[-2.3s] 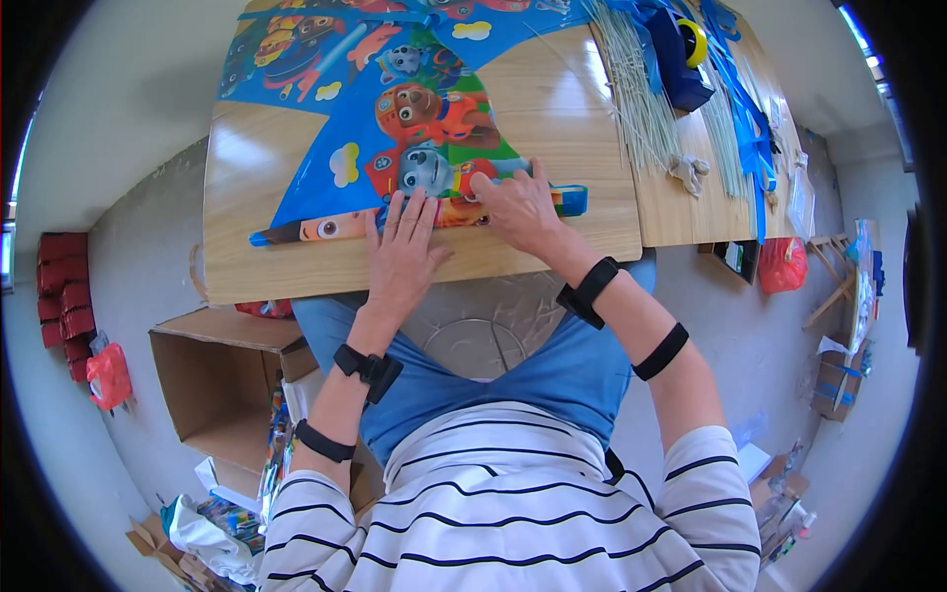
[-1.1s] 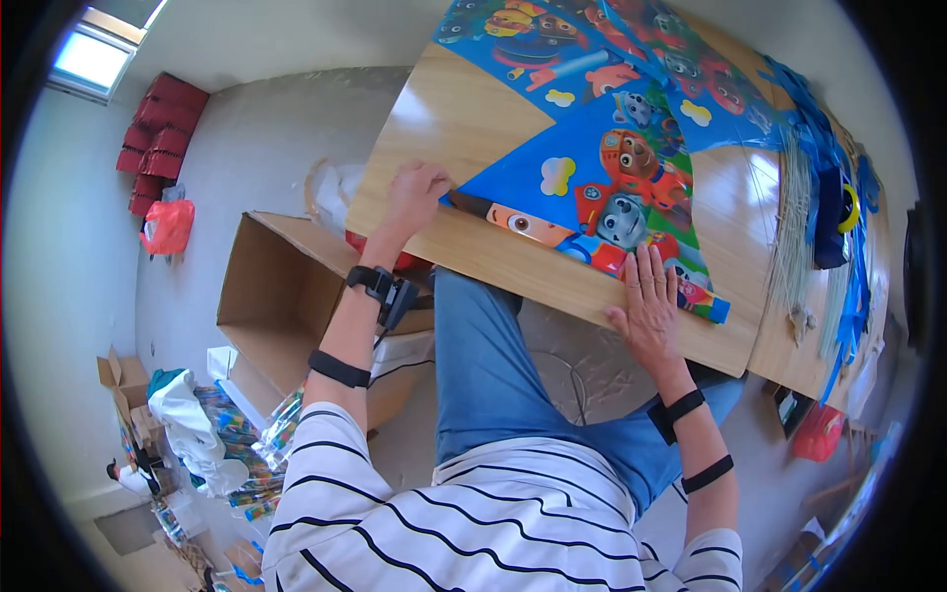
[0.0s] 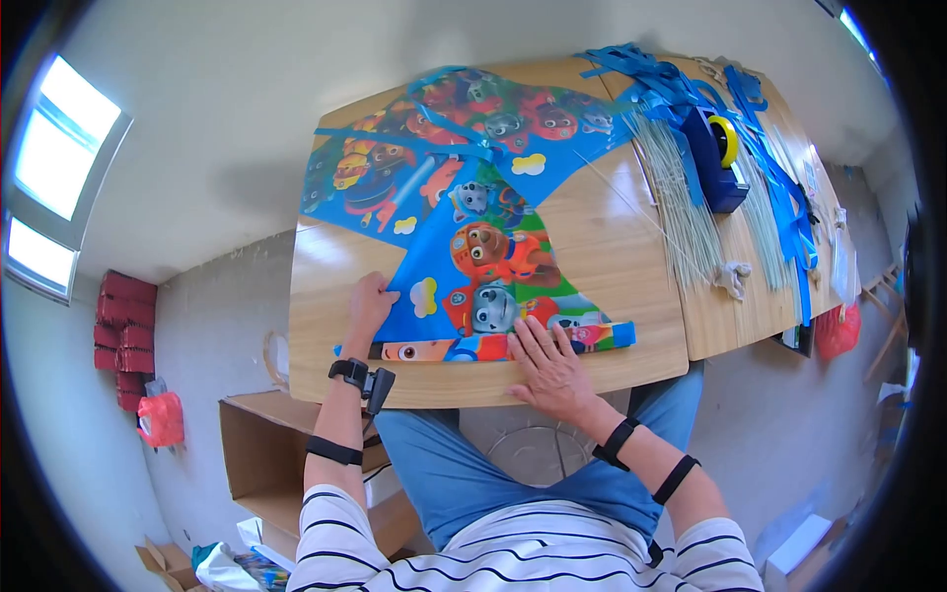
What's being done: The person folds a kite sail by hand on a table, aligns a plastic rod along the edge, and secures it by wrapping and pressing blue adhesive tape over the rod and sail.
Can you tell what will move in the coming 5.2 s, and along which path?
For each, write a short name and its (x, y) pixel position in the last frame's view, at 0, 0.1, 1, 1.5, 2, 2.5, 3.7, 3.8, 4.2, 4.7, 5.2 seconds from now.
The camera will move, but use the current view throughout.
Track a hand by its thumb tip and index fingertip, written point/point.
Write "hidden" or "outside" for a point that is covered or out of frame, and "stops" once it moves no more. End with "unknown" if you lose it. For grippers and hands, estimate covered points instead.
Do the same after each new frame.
left hand: (394, 296)/(381, 292) (392, 294)/(382, 291) (403, 316)/(390, 298) (421, 391)/(387, 343) (377, 372)/(341, 340) (499, 385)/(483, 342) (388, 335)/(387, 334) (389, 337)/(388, 333) (401, 368)/(373, 334) (497, 384)/(485, 344) (496, 385)/(488, 344)

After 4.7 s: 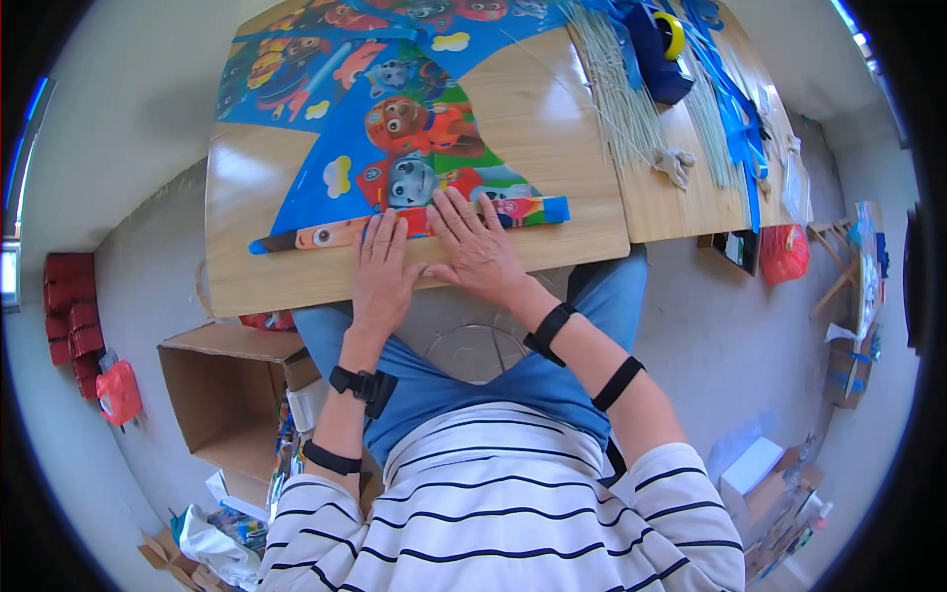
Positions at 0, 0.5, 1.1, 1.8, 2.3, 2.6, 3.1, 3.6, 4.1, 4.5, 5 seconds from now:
blue cartoon-printed kite sail: (402, 166) (409, 159) (417, 159) (411, 161) (406, 162) (397, 165) (384, 173) (386, 172) (385, 170) (405, 161) (408, 160)
thin white plastic rod: hidden hidden hidden (711, 121) (722, 136) (477, 156) (381, 222) (381, 220) (360, 221) (697, 114) (702, 106)
right hand: (428, 273)/(433, 206) (491, 252)/(520, 187) (515, 242)/(545, 187) (719, 161)/(716, 160) (723, 189)/(719, 184) (585, 213)/(582, 209) (491, 220)/(485, 218) (495, 217)/(489, 219) (489, 213)/(485, 214) (711, 168)/(708, 167) (710, 156)/(706, 153)

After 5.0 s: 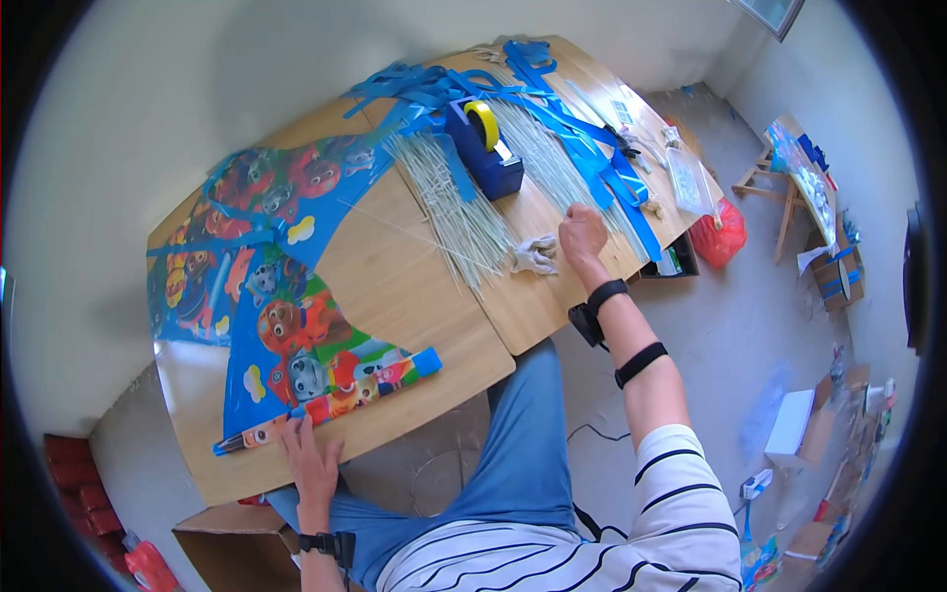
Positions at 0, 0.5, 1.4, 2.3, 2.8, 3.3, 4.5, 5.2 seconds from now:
blue cartoon-printed kite sail: (296, 360) (297, 360) (298, 362) (286, 370) (278, 378) (277, 380) (286, 369) (284, 374)
thin white plastic rod: hidden (604, 183) (657, 271) (414, 371) (258, 415) (296, 415) (323, 405) (313, 410)
right hand: (572, 219)/(568, 218) (641, 236)/(643, 237) (692, 326)/(694, 327) (700, 443)/(698, 439) (334, 388)/(325, 386) (342, 394)/(338, 396) (364, 388)/(355, 387) (366, 387)/(358, 385)

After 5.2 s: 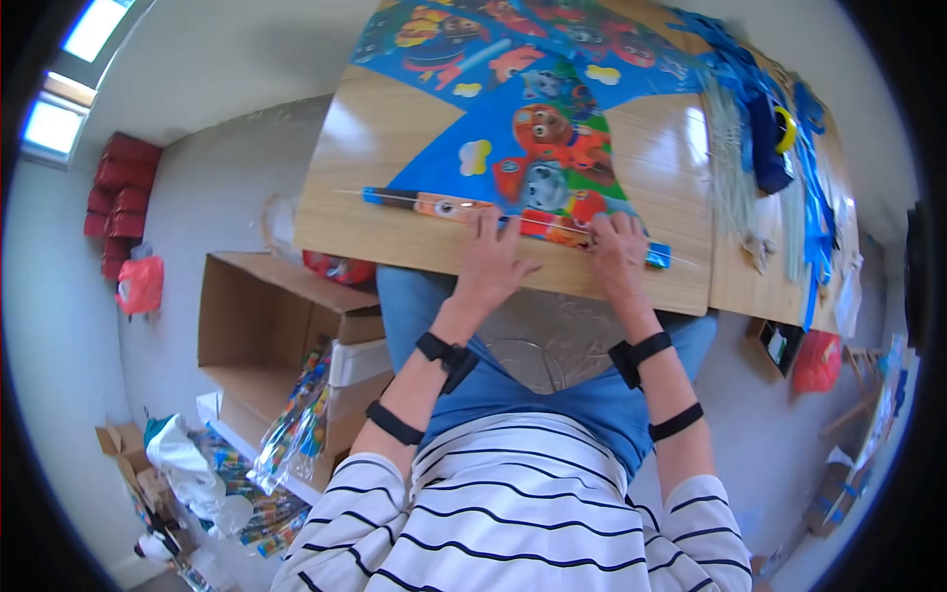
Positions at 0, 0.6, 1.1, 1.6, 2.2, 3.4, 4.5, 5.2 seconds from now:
thin white plastic rod: (525, 221) (536, 218) (540, 218) (550, 219) (549, 222) (519, 213) (507, 214) (508, 214)
left hand: (534, 264)/(513, 217) (532, 264)/(519, 217) (528, 262)/(520, 218) (528, 266)/(521, 220) (528, 268)/(521, 222) (530, 263)/(510, 204) (529, 263)/(501, 201) (526, 263)/(510, 215)
right hand: (596, 237)/(593, 230) (600, 238)/(600, 231) (642, 228)/(641, 214) (788, 166)/(787, 168) (785, 191)/(780, 192) (544, 203)/(547, 210) (525, 212)/(529, 215) (529, 213)/(529, 222)

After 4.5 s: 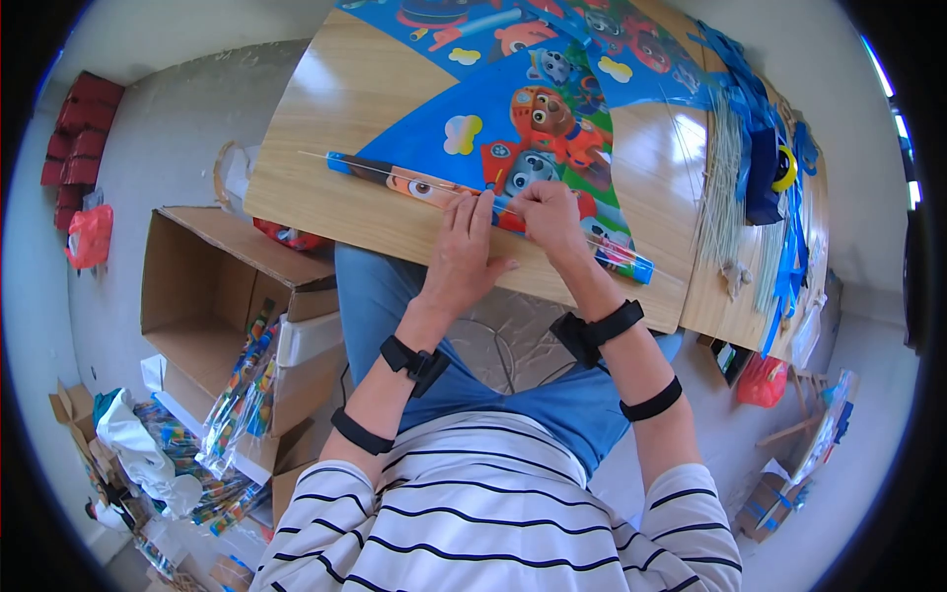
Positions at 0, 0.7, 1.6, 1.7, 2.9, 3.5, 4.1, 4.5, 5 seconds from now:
blue cartoon-printed kite sail: (522, 154) (522, 156) (523, 158) (523, 159) (526, 155) (527, 156) (550, 172) (543, 179) (542, 179)
thin white plastic rod: (491, 204) (493, 205) (496, 209) (498, 209) (533, 211) (532, 211) (519, 206) (515, 212) (506, 214)
blue ribbon kite tail: outside outside outside outside outside outside (636, 145) (639, 173) (639, 173)
left hand: (509, 262)/(491, 192) (505, 262)/(497, 207) (498, 259)/(496, 208) (496, 258)/(497, 208) (453, 101)/(446, 94) (452, 97)/(446, 92) (468, 174)/(470, 169) (474, 191)/(474, 180) (473, 191)/(474, 183)
right hand: (510, 204)/(513, 207) (516, 208)/(514, 217) (528, 243)/(527, 218) (523, 241)/(523, 216) (511, 243)/(515, 213) stops

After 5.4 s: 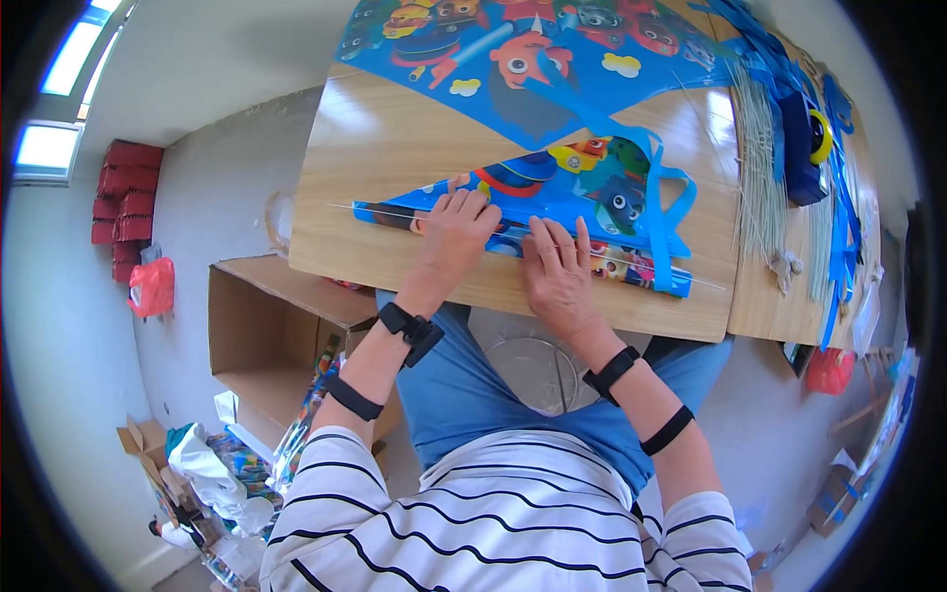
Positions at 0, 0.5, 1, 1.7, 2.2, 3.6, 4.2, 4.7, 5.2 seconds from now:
blue cartoon-printed kite sail: (547, 200) (552, 200) (569, 197) stops
thin white plastic rod: (518, 238) (520, 240) (540, 239) stops
blue ribbon kite tail: (658, 175) (658, 175) (658, 175) (665, 169) (657, 161) (713, 149) (701, 138) (733, 173) (753, 172)
left hand: (493, 227)/(488, 219) (495, 224)/(497, 218) (540, 211)/(543, 208) (541, 216)/(544, 212) stops
right hand: (531, 265)/(533, 242) (534, 265)/(535, 238) (534, 269)/(536, 242) (679, 246)/(692, 240) (683, 186)/(691, 193) (761, 200)/(759, 202) (690, 170)/(706, 179) (745, 141)/(733, 134) (788, 109)/(780, 108)

